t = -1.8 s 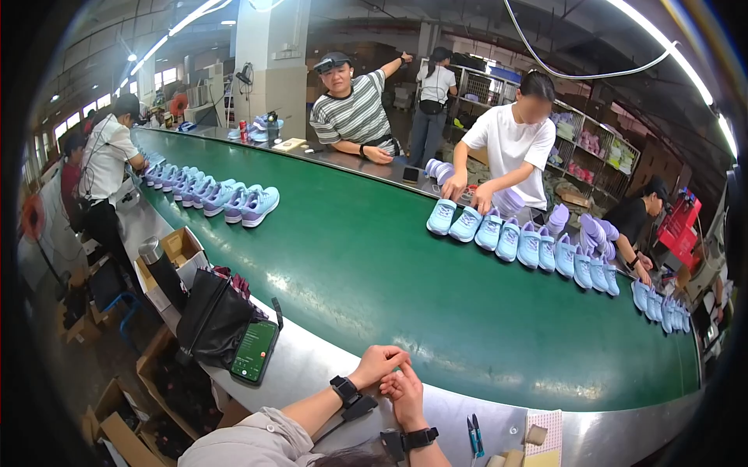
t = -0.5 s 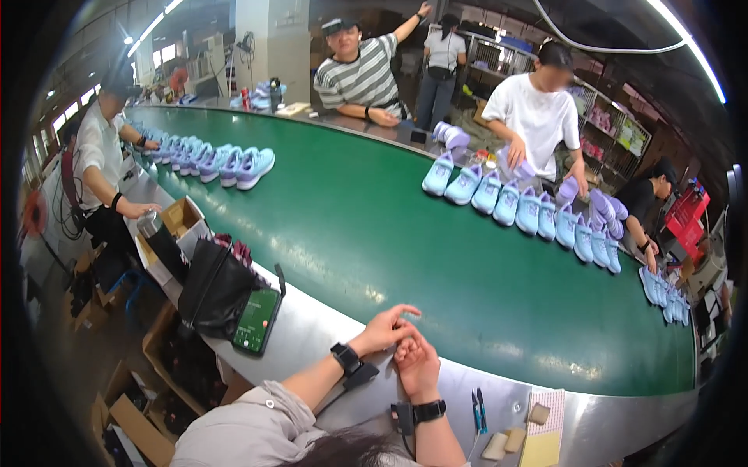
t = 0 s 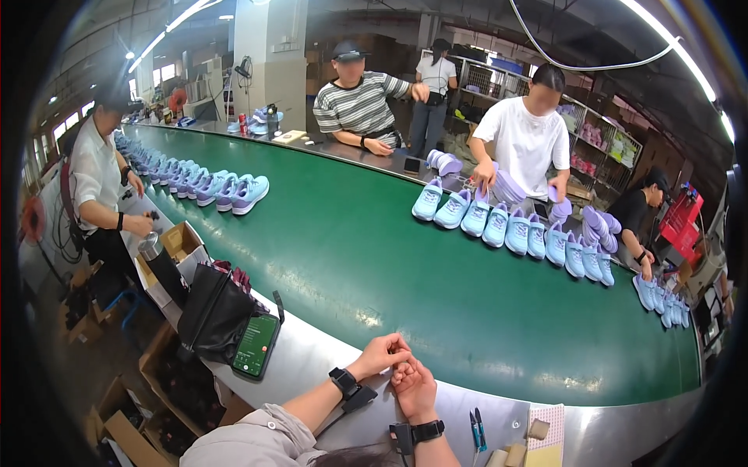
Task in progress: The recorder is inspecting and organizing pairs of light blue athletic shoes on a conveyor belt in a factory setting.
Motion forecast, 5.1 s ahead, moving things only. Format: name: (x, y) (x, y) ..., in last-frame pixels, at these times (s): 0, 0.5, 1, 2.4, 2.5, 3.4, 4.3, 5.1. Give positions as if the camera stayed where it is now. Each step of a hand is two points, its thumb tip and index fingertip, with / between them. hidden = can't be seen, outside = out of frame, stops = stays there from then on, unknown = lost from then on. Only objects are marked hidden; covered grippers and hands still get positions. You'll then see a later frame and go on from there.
light blue and purple sneaker: (476, 215) (476, 215) (476, 215) (476, 215) (476, 215) (387, 172) (382, 319) (396, 390)
light blue and purple sneaker: (496, 225) (496, 225) (496, 225) (496, 225) (496, 225) (481, 223) (453, 301) (367, 374)
left hand: (408, 353)/(406, 352) (410, 353)/(406, 352) (413, 352)/(408, 350) (423, 353)/(422, 356) (422, 352)/(420, 357) (423, 355)/(422, 359) (425, 360)/(423, 361) (353, 392)/(339, 355)
right hand: (421, 363)/(403, 355) (422, 363)/(406, 356) (423, 362)/(410, 358) (454, 227)/(473, 223) (452, 221)/(472, 221) (446, 221)/(460, 223) (422, 325)/(428, 308) (396, 412)/(387, 403)

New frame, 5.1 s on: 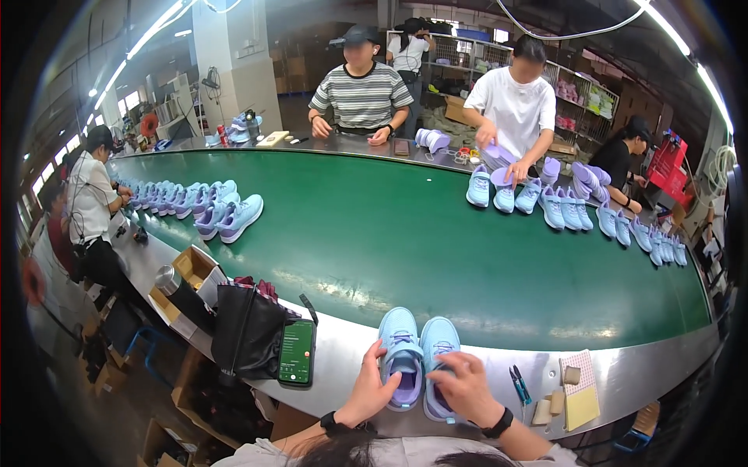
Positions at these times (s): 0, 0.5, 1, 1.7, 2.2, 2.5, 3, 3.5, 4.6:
light blue and purple sneaker: (441, 363) (442, 367) (445, 369) (441, 373) (444, 367) (443, 366) (447, 362) (454, 351) (451, 362)
light blue and purple sneaker: (401, 356) (400, 358) (401, 359) (400, 360) (402, 359) (399, 357) (399, 354) (381, 344) (398, 363)
left hand: (400, 375)/(379, 343) (395, 386)/(377, 363) (393, 386)/(402, 372) (388, 391)/(396, 377) (385, 390)/(397, 374) (386, 387)/(398, 373) (385, 392)/(397, 367) (354, 386)/(355, 332) (379, 372)/(365, 359)
right hand: (444, 384)/(435, 377) (451, 384)/(463, 362) (448, 390)/(438, 380) (440, 398)/(436, 383) (441, 396)/(440, 379) (444, 395)/(445, 374) (453, 394)/(452, 369) (475, 386)/(480, 350) (473, 369)/(470, 360)

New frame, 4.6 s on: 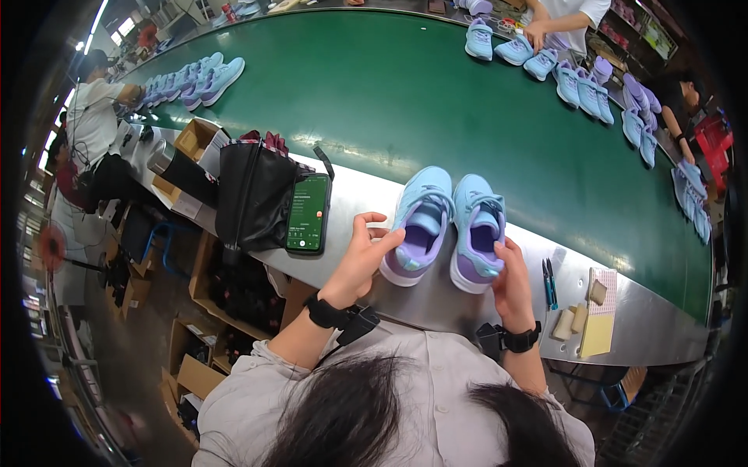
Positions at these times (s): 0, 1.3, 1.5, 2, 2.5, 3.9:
light blue and purple sneaker: (478, 231) (475, 237) (471, 238) (466, 238) (466, 240) (380, 106)
light blue and purple sneaker: (418, 224) (407, 182) (402, 185) (401, 181) (404, 187) (342, 108)
left hand: (396, 234)/(381, 218) (433, 222)/(429, 205) (430, 220)/(427, 209) (420, 217)/(421, 215) (395, 203)/(394, 202) (334, 158)/(323, 141)
right hand: (500, 246)/(497, 235) (501, 300)/(504, 239) (496, 298)/(502, 239) (490, 298)/(498, 240) (499, 292)/(498, 237) (389, 188)/(378, 185)

